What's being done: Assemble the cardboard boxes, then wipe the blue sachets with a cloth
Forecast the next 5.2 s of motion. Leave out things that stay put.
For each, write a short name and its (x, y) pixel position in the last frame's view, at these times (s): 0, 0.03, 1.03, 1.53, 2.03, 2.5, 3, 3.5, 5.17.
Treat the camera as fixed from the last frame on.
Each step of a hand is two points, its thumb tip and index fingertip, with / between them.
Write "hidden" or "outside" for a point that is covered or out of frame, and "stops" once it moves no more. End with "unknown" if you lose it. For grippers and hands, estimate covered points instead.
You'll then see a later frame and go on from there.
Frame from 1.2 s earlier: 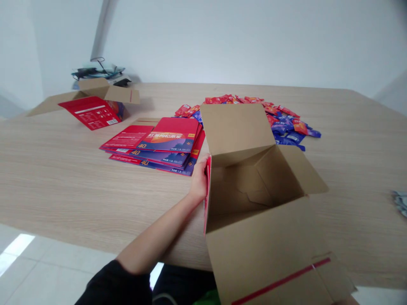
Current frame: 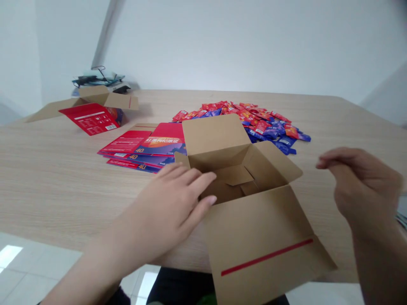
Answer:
red printed cardboard box: (237, 185) (237, 185) (188, 176) (69, 170) outside outside outside outside (81, 119)
red printed cardboard box: (99, 112) (99, 112) (99, 112) (99, 112) (99, 112) (99, 112) (93, 114) (104, 110) (139, 98)
left hand: (204, 194)/(210, 182) (210, 203)/(213, 188) (176, 196)/(168, 204) unknown
right hand: (314, 159)/(299, 157) (314, 159)/(299, 157) (234, 157)/(228, 163) (223, 151)/(222, 155) (217, 150)/(212, 150) (165, 132)/(159, 132) (98, 114)/(88, 98) (94, 119)/(96, 110) unknown

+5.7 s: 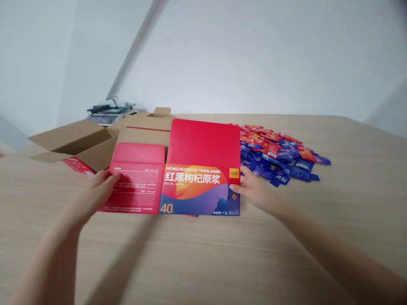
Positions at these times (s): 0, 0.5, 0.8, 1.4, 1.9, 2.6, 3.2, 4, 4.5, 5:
red printed cardboard box: (175, 171) (235, 177) (257, 185) (258, 186) (252, 188) (246, 189) (244, 194) (245, 187) (261, 194) (262, 190)
right hand: (229, 186)/(230, 170) (314, 212)/(309, 207) (337, 223)/(336, 213) (333, 223)/(329, 215) (335, 226)/(324, 221) (336, 230)/(326, 230) unknown

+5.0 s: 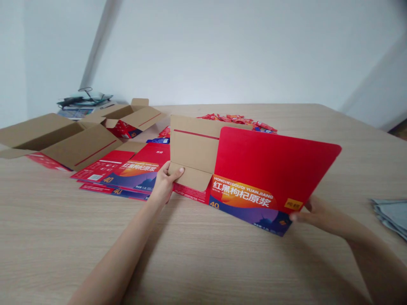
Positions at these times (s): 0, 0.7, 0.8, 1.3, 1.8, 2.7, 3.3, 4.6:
red printed cardboard box: (232, 176) (228, 174) (222, 175) (229, 187) (225, 191) (223, 201) (222, 194) (232, 173)
left hand: (186, 170)/(181, 162) (183, 172)/(177, 162) (183, 171)/(177, 162) (183, 175)/(181, 162) (181, 175)/(180, 167) (181, 171)/(182, 171) (170, 162)/(182, 159) (187, 179)/(187, 180)
right hand: (291, 215)/(279, 203) (295, 188)/(294, 173) (300, 193)/(297, 180) (321, 227)/(286, 219) (269, 222)/(266, 183) (265, 221)/(262, 192) (264, 213)/(260, 187) unknown

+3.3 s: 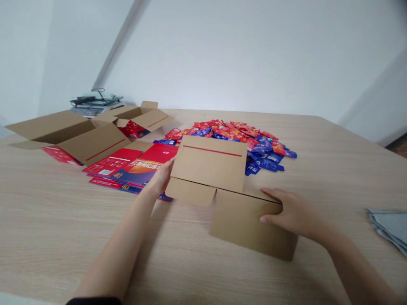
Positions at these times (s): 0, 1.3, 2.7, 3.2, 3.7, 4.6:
red printed cardboard box: (226, 193) (236, 174) (231, 194) (228, 188) (225, 190) (229, 203)
left hand: (179, 161)/(189, 160) (194, 178)/(193, 179) (191, 165)/(201, 170) (174, 155)/(181, 153) (195, 207)/(202, 204) (217, 240)/(202, 221)

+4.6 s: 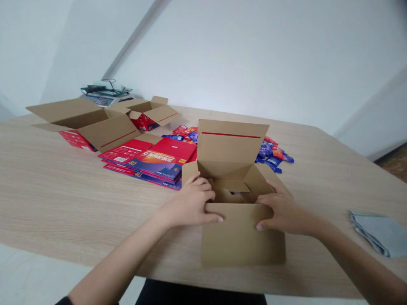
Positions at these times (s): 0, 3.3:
left hand: (224, 220)/(211, 206) (244, 200)/(229, 204)
right hand: (256, 228)/(260, 217) (242, 207)/(240, 202)

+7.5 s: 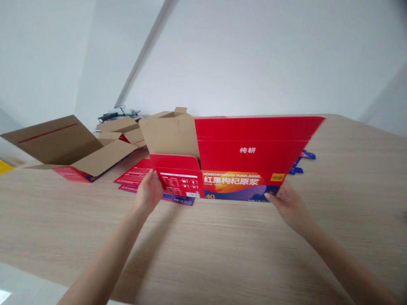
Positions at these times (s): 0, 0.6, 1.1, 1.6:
red printed cardboard box: (216, 165) (241, 194) (252, 195) (244, 195)
right hand: (262, 192)/(265, 177) (285, 231)/(279, 222) (305, 164)/(294, 169) (276, 191)/(271, 198)

